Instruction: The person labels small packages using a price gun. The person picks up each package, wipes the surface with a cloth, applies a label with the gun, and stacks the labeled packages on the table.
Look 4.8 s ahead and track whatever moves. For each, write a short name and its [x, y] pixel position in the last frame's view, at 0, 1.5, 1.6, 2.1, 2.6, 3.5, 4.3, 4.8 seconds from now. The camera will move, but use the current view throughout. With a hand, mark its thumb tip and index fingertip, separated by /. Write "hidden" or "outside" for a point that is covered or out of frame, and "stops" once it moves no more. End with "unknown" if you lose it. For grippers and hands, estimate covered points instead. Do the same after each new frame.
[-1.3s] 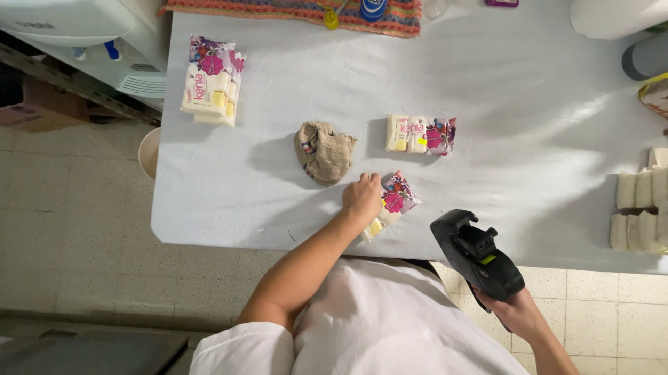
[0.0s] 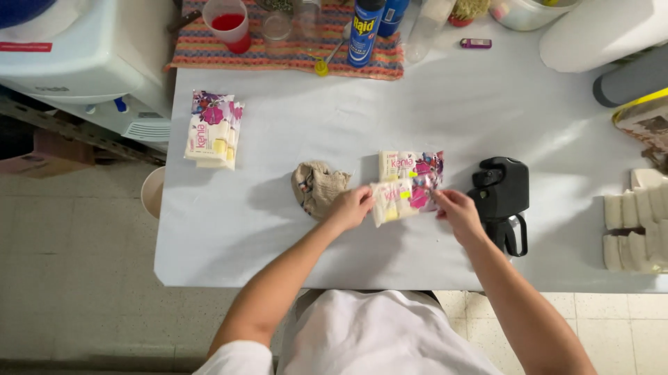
beige knitted cloth: [318, 187] [318, 187] [318, 187] [318, 187] [318, 187] [318, 187] [450, 206] [359, 207]
floral Kenia package: [403, 198] outside outside outside outside hidden hidden hidden
floral Kenia package: [411, 165] outside outside outside hidden hidden hidden hidden
floral Kenia package: [209, 126] [209, 126] [209, 126] [209, 126] [209, 126] [217, 123] [400, 197] [399, 206]
left hand: [373, 200]/[370, 207] outside outside outside [472, 208]/[473, 195] [221, 147]/[225, 152] [377, 206]/[376, 208] [358, 226]/[362, 236]
right hand: [433, 191]/[434, 194] outside outside outside outside [394, 236]/[393, 229] [456, 199]/[464, 187] [355, 230]/[361, 207]

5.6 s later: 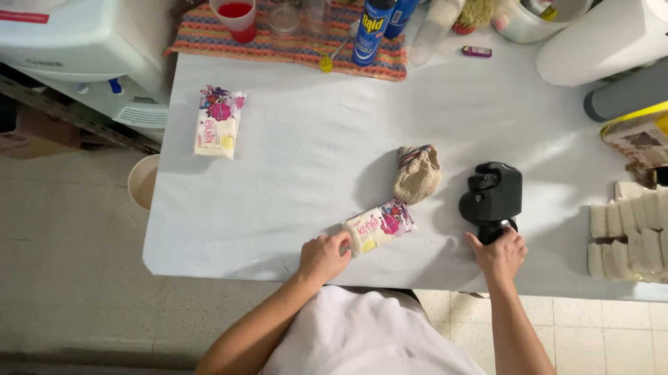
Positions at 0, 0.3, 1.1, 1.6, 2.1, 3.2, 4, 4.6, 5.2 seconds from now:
black price gun: [494, 200] [504, 209] [401, 251] [464, 271] [400, 252] [475, 258] [608, 352] [625, 333] [536, 210]
floral Kenia package: [379, 227] [380, 226] [378, 224] [382, 224] [389, 222] [388, 222] [505, 248] [577, 218] [576, 231]
left hand: [349, 252]/[347, 248] [367, 243]/[352, 242] [372, 252]/[362, 217] [371, 249]/[367, 218] [373, 253]/[364, 213] [386, 240]/[388, 235] [471, 265]/[491, 235] [528, 236]/[547, 227] [256, 183]/[256, 185]
right hand: [468, 231]/[507, 226] [485, 249]/[497, 239] [414, 294]/[419, 294] [472, 312]/[473, 318] [412, 292]/[425, 294] [477, 292]/[475, 303] outside [606, 369]/[597, 367] [516, 230]/[548, 233]

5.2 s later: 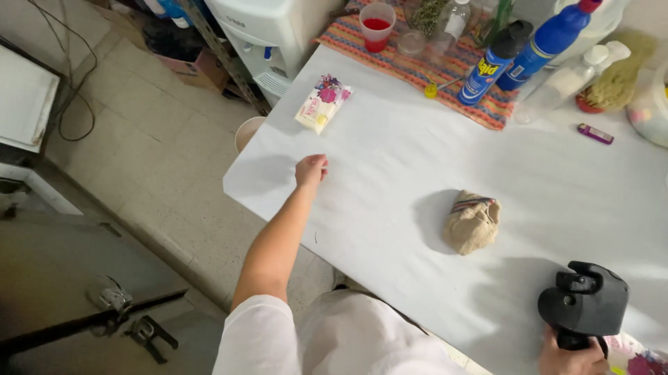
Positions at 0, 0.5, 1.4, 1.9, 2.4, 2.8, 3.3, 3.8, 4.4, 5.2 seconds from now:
black price gun: [583, 305] [557, 296] [557, 296] [557, 296] [557, 296] [557, 296] [567, 296] [562, 320] [437, 273] [453, 302]
beige knitted cloth: [472, 222] [476, 225] [410, 233] [436, 238] [402, 230] [466, 221] [490, 222] stops
floral Kenia package: [322, 103] [333, 116] [441, 251] [408, 256] [437, 257] [420, 254] [422, 244] [423, 243] [414, 243] [424, 246]
left hand: [327, 157]/[326, 159] [330, 134]/[330, 144] [392, 252]/[392, 255] [387, 252]/[384, 259] [387, 257]/[386, 256] [389, 252]/[387, 257] [393, 239]/[378, 238] [390, 238]/[385, 237] [388, 244]/[389, 236] [403, 270]/[413, 232]
right hand: [553, 320]/[590, 340] [461, 241]/[502, 223] [391, 247]/[409, 227] [421, 236]/[432, 231] [394, 235]/[395, 223] [460, 224]/[470, 215] [530, 313]/[593, 341] [519, 351]/[523, 330] [420, 306]/[431, 327] [437, 333]/[454, 350]

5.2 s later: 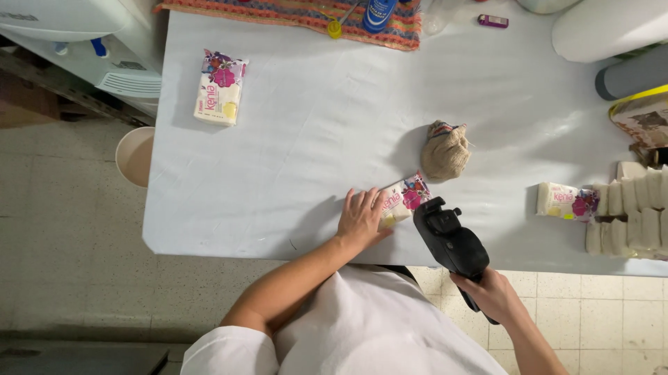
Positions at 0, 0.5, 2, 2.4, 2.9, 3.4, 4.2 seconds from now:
black price gun: [452, 243] [436, 228] [473, 216] [470, 200] stops
beige knitted cloth: [445, 150] [445, 150] [445, 150] [445, 150] [445, 150] [445, 150] [218, 233]
floral Kenia package: [400, 201] [398, 200] [523, 169] [556, 156] [559, 159] [559, 159] hidden
floral Kenia package: [220, 87] [220, 87] [220, 87] [220, 87] [220, 87] [219, 86] outside
left hand: [391, 233]/[385, 193] [388, 230]/[381, 186] [508, 191]/[510, 138] [541, 167]/[556, 140] [431, 141]/[441, 125] [244, 120]/[193, 93] [6, 363]/outside
right hand: [450, 276]/[465, 279] [444, 260]/[459, 260] [477, 252]/[493, 232] [528, 298]/[542, 285] [499, 239]/[506, 226] [446, 203]/[451, 189] [233, 240]/[222, 235]

